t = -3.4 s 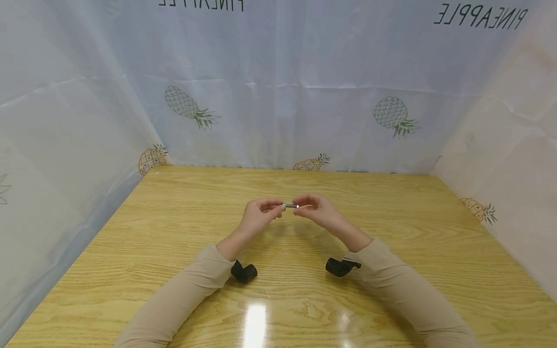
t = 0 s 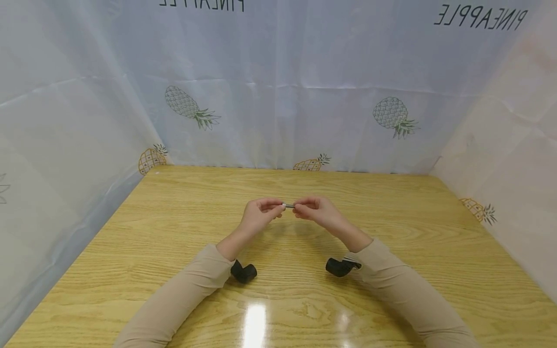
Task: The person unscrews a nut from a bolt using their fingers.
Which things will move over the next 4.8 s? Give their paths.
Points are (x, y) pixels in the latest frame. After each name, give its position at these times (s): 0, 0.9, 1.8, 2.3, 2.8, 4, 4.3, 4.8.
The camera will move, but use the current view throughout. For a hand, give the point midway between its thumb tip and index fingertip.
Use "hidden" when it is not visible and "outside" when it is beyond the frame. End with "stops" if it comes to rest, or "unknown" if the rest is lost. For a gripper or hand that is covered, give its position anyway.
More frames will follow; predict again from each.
silver metal bolt: (289, 206) (289, 206) (290, 206) (289, 206) (287, 208) (282, 219) (280, 223) (279, 225)
silver hex nut: (297, 206) (297, 206) (298, 206) (299, 206) (302, 207) (310, 213) stops
left hand: (285, 206) (284, 206) (284, 206) (283, 205) (281, 208) (276, 218) (274, 222) (273, 225)
right hand: (294, 207) (294, 208) (294, 209) (296, 210) (300, 211) (309, 216) stops

